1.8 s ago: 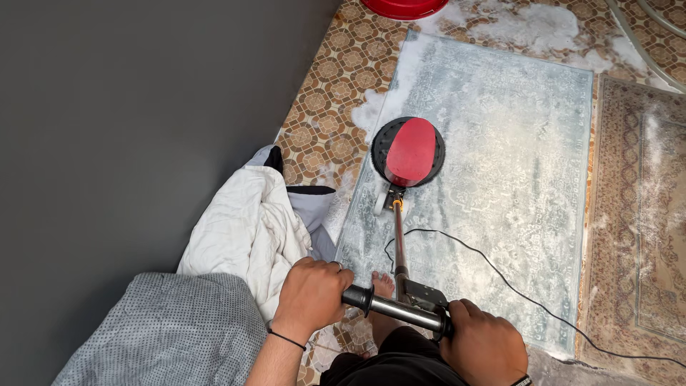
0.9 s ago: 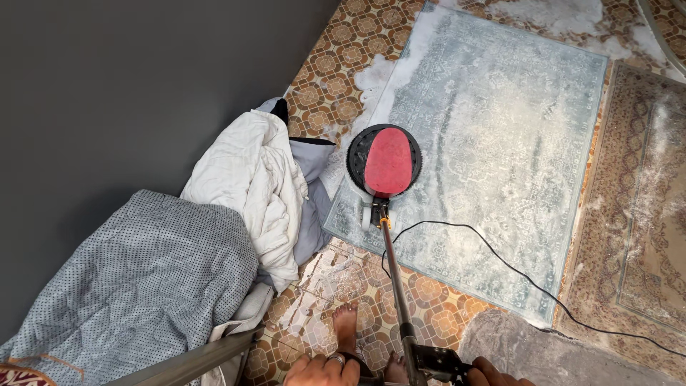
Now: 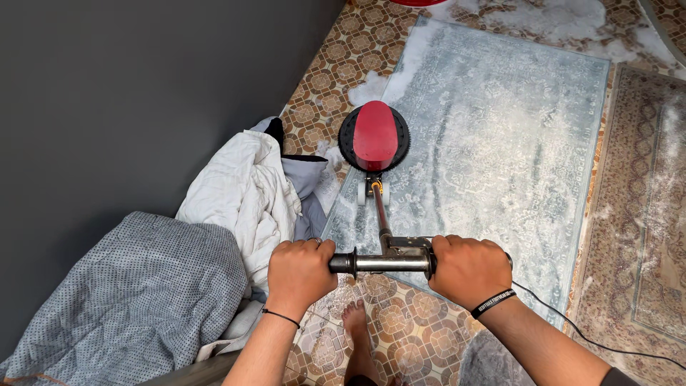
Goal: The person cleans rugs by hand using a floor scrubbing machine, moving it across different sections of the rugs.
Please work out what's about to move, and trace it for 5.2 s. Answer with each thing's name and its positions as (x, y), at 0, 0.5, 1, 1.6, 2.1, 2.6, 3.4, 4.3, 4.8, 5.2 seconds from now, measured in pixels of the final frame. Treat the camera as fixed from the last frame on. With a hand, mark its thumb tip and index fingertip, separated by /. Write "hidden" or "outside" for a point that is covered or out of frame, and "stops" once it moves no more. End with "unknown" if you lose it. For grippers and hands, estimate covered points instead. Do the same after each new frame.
red and black floor scrubbing machine: (374, 143) (367, 94) (372, 44) outside outside outside outside outside (430, 34) (424, 77)
left hand: (327, 263)/(323, 259) (305, 192)/(304, 189) (302, 115)/(302, 115) (315, 71)/(317, 69) (333, 24)/(335, 24) outside outside (371, 29)/(377, 31) (367, 102)/(373, 100) (361, 163)/(362, 159)
right hand: (441, 260)/(446, 258) (416, 196)/(420, 196) (399, 134)/(406, 135) (403, 94)/(408, 95) (420, 43)/(425, 46) (422, 21)/(427, 26) outside (459, 53)/(468, 53) (465, 125)/(474, 120) (463, 182)/(475, 174)

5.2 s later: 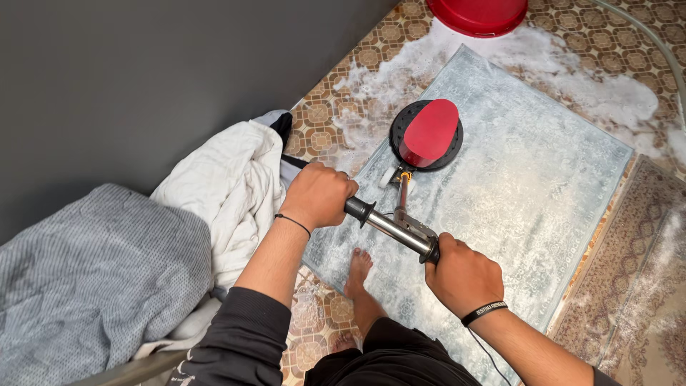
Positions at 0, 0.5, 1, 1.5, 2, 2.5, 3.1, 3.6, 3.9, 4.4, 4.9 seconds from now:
red and black floor scrubbing machine: (427, 139) (393, 216) (393, 275) (423, 314) (476, 355) (543, 372) outside outside outside outside outside
left hand: (336, 204)/(339, 201) (317, 362)/(316, 356) outside outside outside outside outside outside outside outside outside
right hand: (431, 260)/(446, 255) outside/(437, 370) outside/(519, 379) (557, 377)/(551, 364) (569, 354)/(563, 344) outside outside outside outside outside outside

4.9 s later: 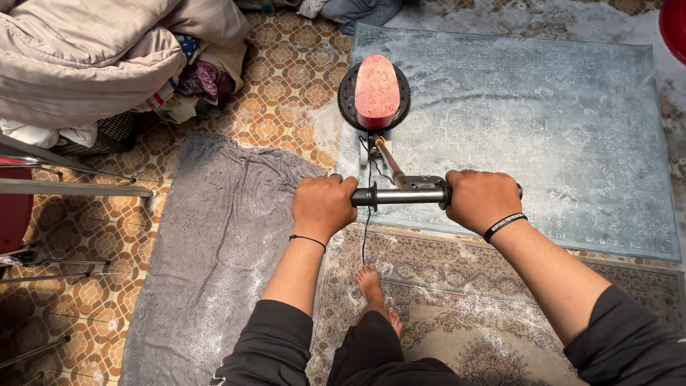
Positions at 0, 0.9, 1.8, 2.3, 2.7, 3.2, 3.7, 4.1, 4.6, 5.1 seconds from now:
red and black floor scrubbing machine: (376, 99) (444, 118) (412, 135) (417, 144) (425, 178) (483, 155) (463, 100) (441, 64) (457, 29) outside
left hand: (345, 191)/(345, 192) (393, 185)/(394, 184) (478, 329)/(479, 313) outside/(490, 373) outside outside (582, 261)/(578, 247) (613, 196)/(602, 186) (608, 126)/(602, 118) (535, 87)/(535, 78)
right hand: (452, 194)/(456, 192) (498, 235)/(506, 231) (597, 288)/(596, 282) (609, 347)/(600, 326) outside/(647, 379) outside outside/(684, 211) outside (685, 85)/outside (631, 54)/(620, 54)

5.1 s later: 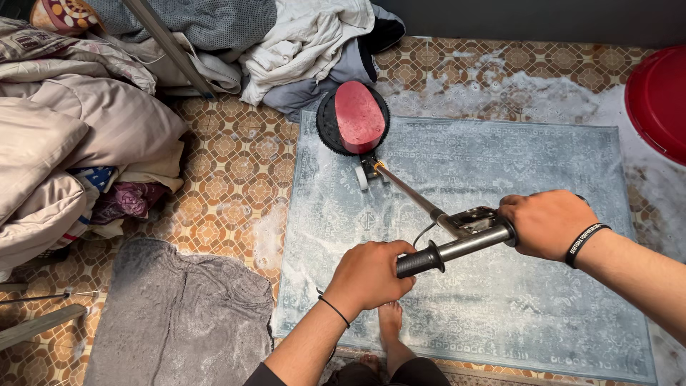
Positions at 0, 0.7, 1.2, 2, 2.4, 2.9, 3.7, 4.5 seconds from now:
red and black floor scrubbing machine: (357, 122) (380, 131) (343, 180) outside outside outside outside outside
left hand: (406, 282)/(411, 260) (292, 218)/(287, 205) (265, 248)/(264, 233) outside outside outside outside outside
right hand: (518, 227)/(509, 221) (397, 247)/(404, 239) (350, 318)/(362, 307) outside outside outside outside outside

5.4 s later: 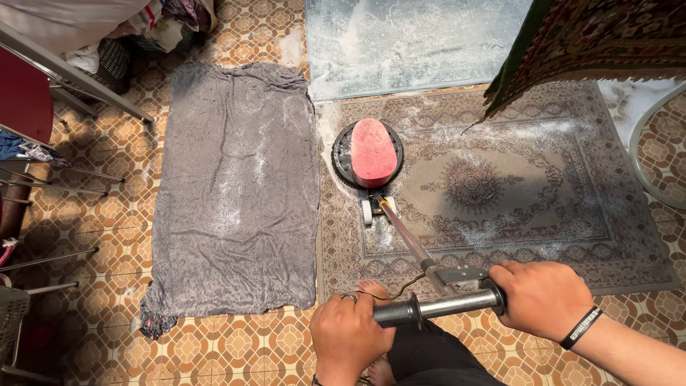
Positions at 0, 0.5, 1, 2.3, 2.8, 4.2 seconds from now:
red and black floor scrubbing machine: (371, 157) (361, 77) (357, 36) outside outside outside
left hand: (380, 321)/(367, 311) (293, 215)/(276, 212) (247, 139)/(232, 129) (309, 13)/(305, 6) outside outside
right hand: (501, 299)/(500, 279) (401, 234)/(403, 217) (314, 185)/(330, 171) (343, 74)/(354, 73) (372, 52)/(385, 49) (537, 7)/(539, 13)

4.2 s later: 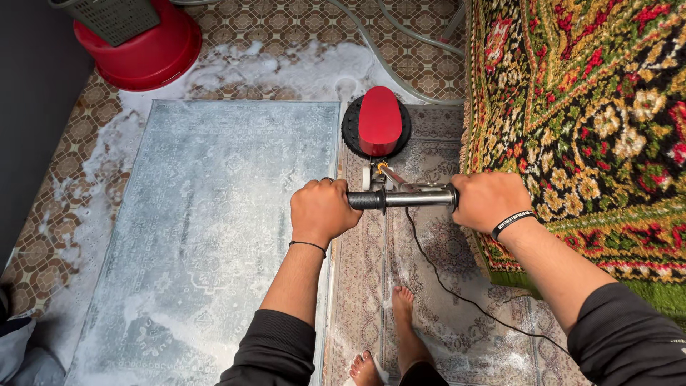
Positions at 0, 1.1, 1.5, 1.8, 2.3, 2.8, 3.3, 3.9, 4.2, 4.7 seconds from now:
red and black floor scrubbing machine: (378, 127) (390, 84) (392, 101) (381, 147) (371, 221) (350, 367) outside outside outside outside
left hand: (352, 205)/(339, 199) (347, 141)/(337, 132) (347, 167)/(336, 158) (337, 211)/(327, 202) (315, 320)/(301, 314) outside outside outside outside outside
right hand: (460, 198)/(463, 196) (446, 145)/(450, 136) (451, 170)/(449, 159) (448, 213)/(448, 203) (431, 339)/(433, 331) outside outside outside outside outside

